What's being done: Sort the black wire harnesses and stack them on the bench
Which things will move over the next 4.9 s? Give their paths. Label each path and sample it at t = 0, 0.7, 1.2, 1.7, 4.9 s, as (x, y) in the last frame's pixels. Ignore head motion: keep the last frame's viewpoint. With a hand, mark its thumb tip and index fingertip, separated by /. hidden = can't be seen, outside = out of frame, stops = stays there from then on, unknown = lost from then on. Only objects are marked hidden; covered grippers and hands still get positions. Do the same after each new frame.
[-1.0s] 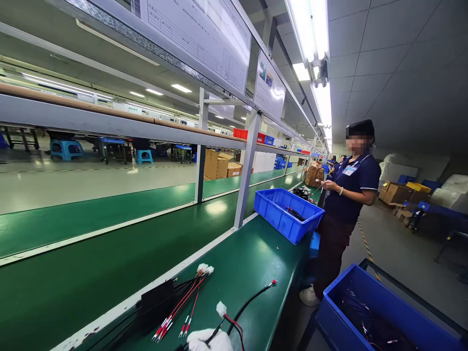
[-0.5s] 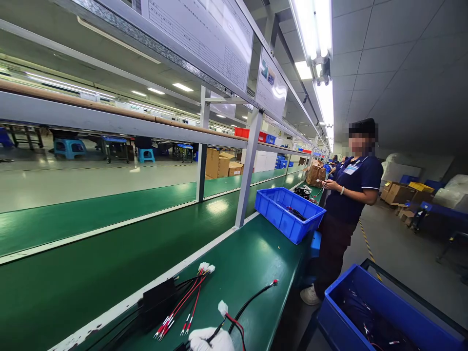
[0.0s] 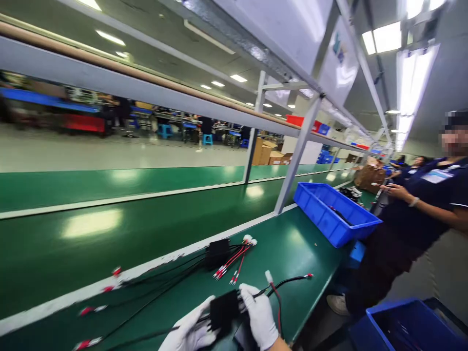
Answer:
black wire harness with box module: (224, 310) (217, 303) (217, 301) (217, 302) hidden

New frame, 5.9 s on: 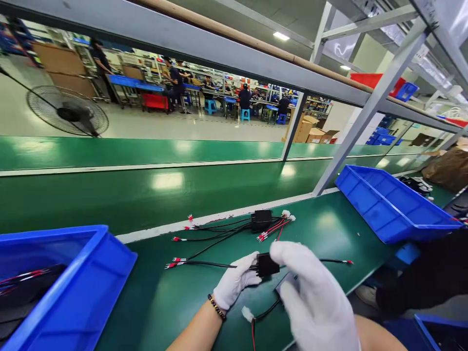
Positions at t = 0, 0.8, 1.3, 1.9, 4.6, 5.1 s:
right hand: (288, 266)/(278, 248) (274, 270)/(277, 243) (286, 260)/(289, 241) (313, 253)/(306, 251) (266, 272)/(272, 250) (266, 272)/(272, 250)

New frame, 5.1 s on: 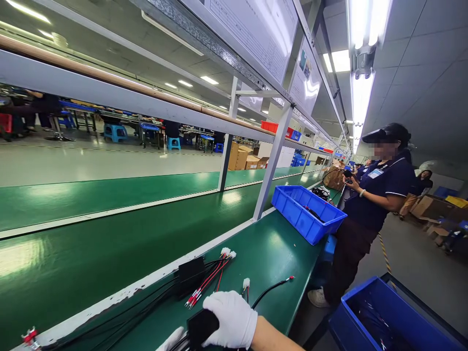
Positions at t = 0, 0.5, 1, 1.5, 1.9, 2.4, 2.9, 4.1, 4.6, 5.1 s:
black wire harness with box module: (203, 327) (205, 321) (204, 318) (203, 316) (202, 323) (204, 333) stops
black wire harness with box module: outside outside outside outside outside outside outside (235, 319) (210, 320) (204, 322)
right hand: (196, 350)/(204, 311) (206, 342)/(206, 307) (217, 324)/(208, 291) (216, 324)/(208, 291) (209, 334)/(200, 302) (244, 306)/(246, 316) outside (249, 301)/(243, 292) unknown

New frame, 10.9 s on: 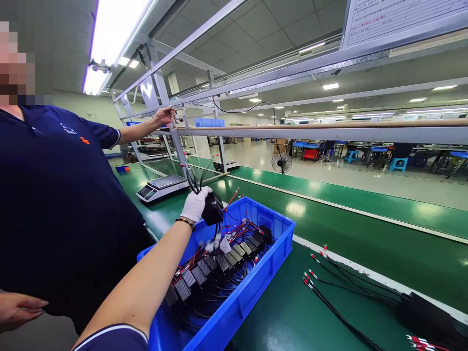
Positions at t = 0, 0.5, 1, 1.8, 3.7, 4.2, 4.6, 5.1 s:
bunch of black wire harnesses: (212, 208) (231, 183) outside (338, 346) (322, 320) stops
left hand: (209, 189)/(211, 193) (215, 150)/(214, 157) (389, 245)/(397, 268) (325, 296)/(329, 302) unknown

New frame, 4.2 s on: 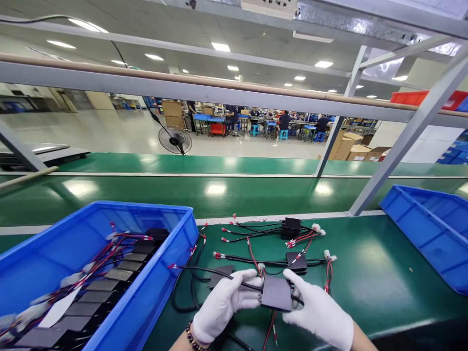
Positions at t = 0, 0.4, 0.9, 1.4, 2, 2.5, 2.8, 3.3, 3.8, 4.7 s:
black wire harness with box module: (277, 292) (286, 270) (302, 262) (304, 255) (303, 247) (302, 258) stops
black wire harness with box module: (213, 326) (213, 326) (213, 326) (213, 326) (213, 326) (213, 326) (213, 326) (213, 326) (206, 329) (236, 289)
left hand: (244, 273)/(255, 274) (258, 259)/(262, 268) (277, 245)/(280, 251) (279, 234)/(281, 246) (286, 231)/(289, 235) (287, 249)/(285, 253) (270, 246)/(271, 256) (207, 304)/(206, 298) (188, 312)/(192, 318) (231, 270)/(251, 269)
right hand: (291, 319)/(283, 273) (372, 291)/(339, 264) (355, 261)/(350, 257) (360, 251)/(354, 246) (348, 248)/(347, 248) (339, 250)/(339, 251) (343, 251)/(346, 249) (292, 284)/(288, 279) outside/(219, 308) (282, 325)/(288, 277)

